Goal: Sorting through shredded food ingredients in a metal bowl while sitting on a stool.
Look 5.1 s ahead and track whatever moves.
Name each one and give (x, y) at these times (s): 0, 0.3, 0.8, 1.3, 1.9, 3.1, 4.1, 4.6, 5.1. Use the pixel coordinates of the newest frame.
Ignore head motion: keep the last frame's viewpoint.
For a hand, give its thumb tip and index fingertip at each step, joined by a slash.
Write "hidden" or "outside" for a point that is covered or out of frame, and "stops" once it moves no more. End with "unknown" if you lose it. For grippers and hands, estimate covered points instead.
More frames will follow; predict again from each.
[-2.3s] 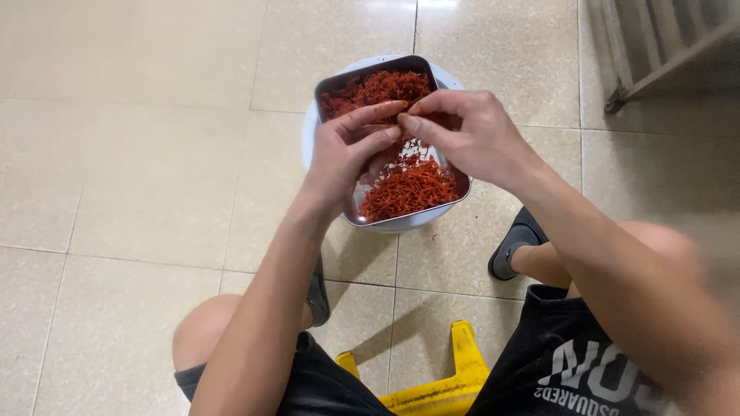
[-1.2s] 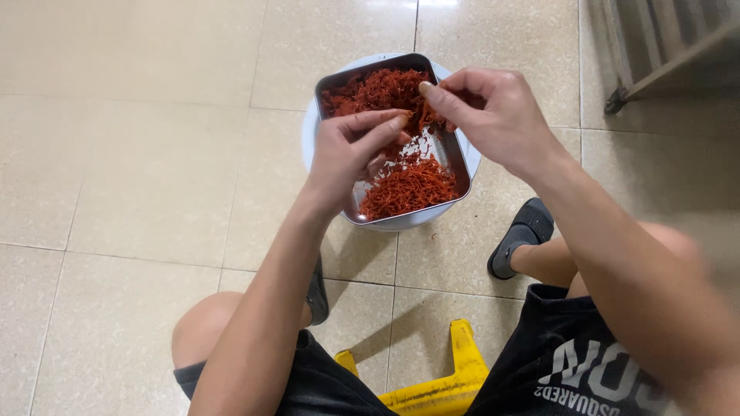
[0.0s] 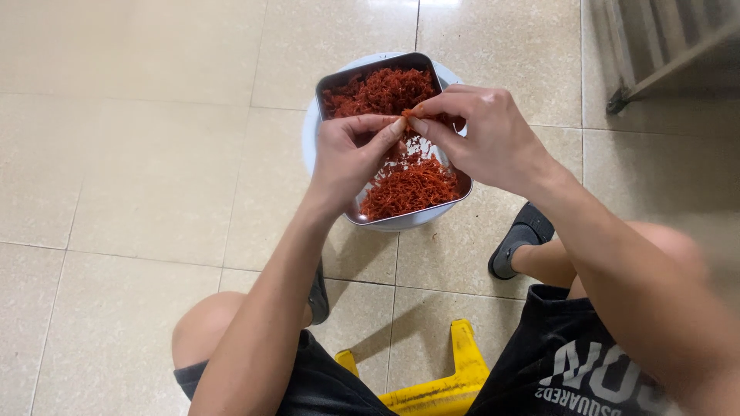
clump of red food shreds: (407, 118) (412, 114) (418, 143) (411, 153) (387, 135) (412, 118) (409, 120) (418, 110) (408, 129)
left hand: (400, 127)/(405, 125) (395, 127)/(399, 126) (396, 153)/(397, 156) (388, 136)/(396, 147) (369, 107)/(393, 118) (394, 131)/(402, 119) (389, 127)/(400, 121) (389, 125)/(400, 121) (391, 133)/(399, 130)
right hand: (421, 125)/(418, 114) (432, 117)/(426, 112) (446, 148)/(425, 136) (432, 161)/(420, 151) (426, 138)/(419, 120) (439, 99)/(431, 95) (426, 108)/(426, 111) (448, 70)/(437, 80) (448, 88)/(445, 63)

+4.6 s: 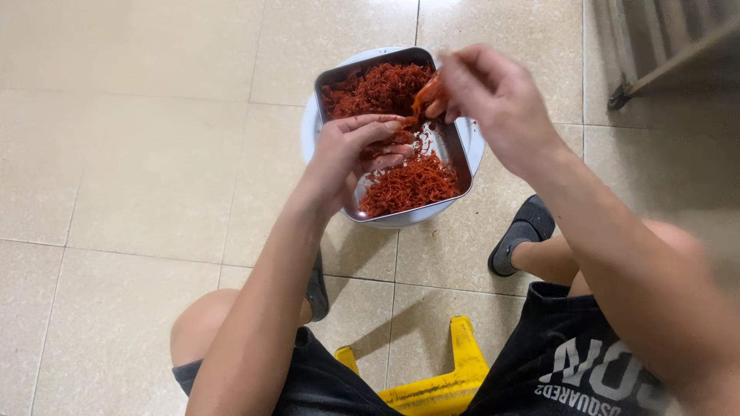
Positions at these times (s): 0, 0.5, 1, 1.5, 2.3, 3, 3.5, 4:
clump of red food shreds: (419, 109) (408, 128) (418, 119) (404, 126) (418, 117) (408, 119) (406, 112) (409, 119)
right hand: (448, 68)/(437, 78) (448, 86)/(446, 62) (437, 88)/(429, 105) (415, 133)/(419, 118) (433, 104)/(433, 102) (412, 115)/(422, 114) (426, 112)/(418, 103) (416, 117)/(414, 127)

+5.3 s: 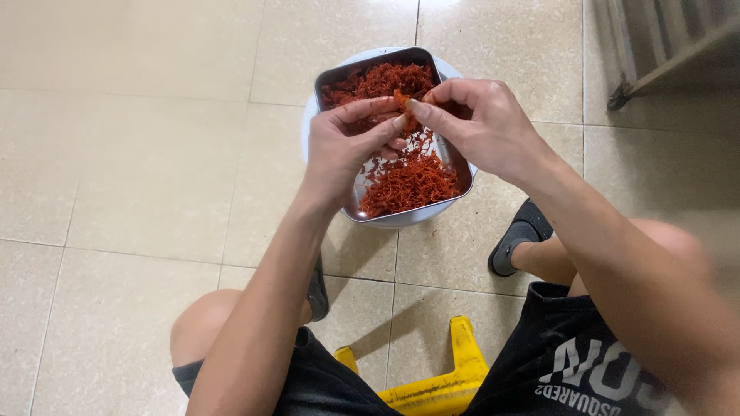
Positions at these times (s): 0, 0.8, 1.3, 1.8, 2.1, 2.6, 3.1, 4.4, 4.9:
clump of red food shreds: (405, 110) (409, 114) (413, 112) (409, 113) (413, 112) (415, 113) (432, 103) (410, 119) (407, 165)
left hand: (397, 122)/(396, 103) (398, 123)/(395, 105) (394, 123)/(393, 105) (392, 123)/(392, 105) (391, 129)/(390, 111) (399, 132)/(397, 99) (394, 137)/(397, 110) (386, 129)/(396, 130) (388, 163)/(386, 164)
right hand: (418, 111)/(422, 112) (431, 104)/(428, 106) (436, 95)/(430, 104) (434, 104)/(423, 102) (434, 93)/(430, 106) (429, 105)/(421, 115) (457, 67)/(441, 89) (429, 103)/(426, 108) (421, 177)/(425, 149)

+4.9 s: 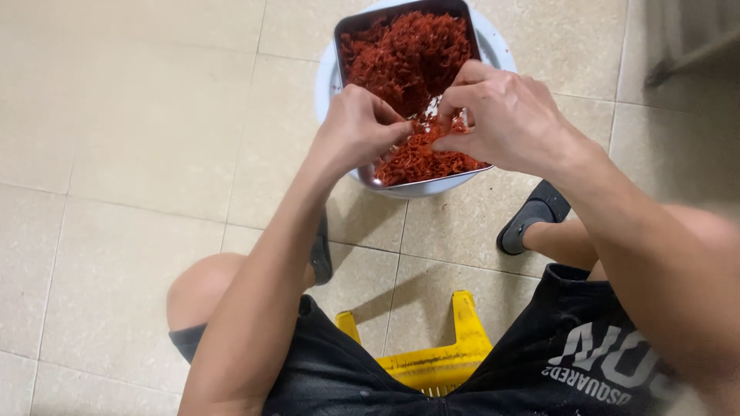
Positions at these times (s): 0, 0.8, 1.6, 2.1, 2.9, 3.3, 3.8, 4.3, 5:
clump of red food shreds: (425, 129) (415, 137) (424, 127) (418, 108) (423, 86) (423, 89) (423, 87) (417, 80) (423, 75)
left hand: (405, 127)/(402, 128) (391, 138)/(396, 140) (395, 122)/(393, 121) (404, 108)/(404, 107) (415, 97)/(420, 91) (417, 101)/(416, 93) (417, 97)/(416, 88) (405, 92)/(402, 85) (407, 85)/(410, 81)
right hand: (441, 143)/(447, 113) (431, 149)/(426, 136) (453, 137)/(436, 115) (434, 121)/(431, 105) (438, 98)/(433, 91) (440, 97)/(436, 91) (441, 94)/(433, 88) (464, 65)/(456, 57) (459, 46)/(455, 43)

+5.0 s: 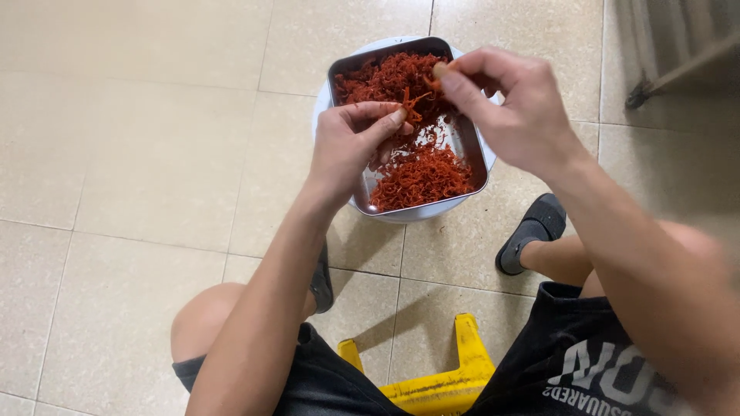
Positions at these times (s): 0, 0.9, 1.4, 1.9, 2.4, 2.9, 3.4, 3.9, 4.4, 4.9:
left hand: (399, 116)/(402, 113) (402, 114)/(411, 111) (408, 118)/(412, 109) (404, 112)/(410, 109) (409, 117)/(417, 112) (399, 111)/(404, 109) (398, 111)/(403, 107) (401, 113)/(403, 110) (405, 118)/(413, 112) (401, 115)/(407, 115)
right hand: (444, 82)/(440, 79) (423, 107)/(427, 110) (420, 105)/(419, 112) (444, 95)/(432, 91) (420, 104)/(421, 112) (455, 80)/(439, 88) (447, 101)/(439, 86) (465, 71)/(451, 74) (420, 110)/(422, 113) (474, 70)/(462, 70)

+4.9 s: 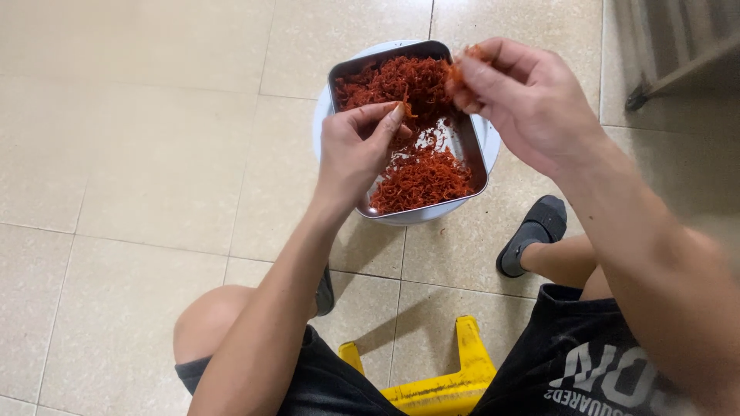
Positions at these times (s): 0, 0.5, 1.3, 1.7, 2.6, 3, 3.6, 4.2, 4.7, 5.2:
clump of red food shreds: (408, 110) (409, 111) (411, 106) (401, 109) (397, 125) (416, 110) (424, 100) (410, 108) (405, 107) (412, 107)
left hand: (401, 114)/(407, 114) (406, 118)/(413, 112) (409, 119)/(413, 112) (391, 115)/(395, 106) (360, 86)/(407, 98) (393, 126)/(411, 102) (402, 117)/(410, 110) (401, 117)/(412, 112) (391, 111)/(399, 110) (390, 109)/(403, 110)
right hand: (473, 68)/(461, 68) (423, 110)/(421, 107) (419, 106)/(411, 111) (472, 60)/(454, 69) (427, 128)/(420, 111) (430, 115)/(432, 108) (450, 82)/(438, 84) (421, 110)/(425, 98) (502, 39)/(482, 39) (431, 118)/(428, 102)

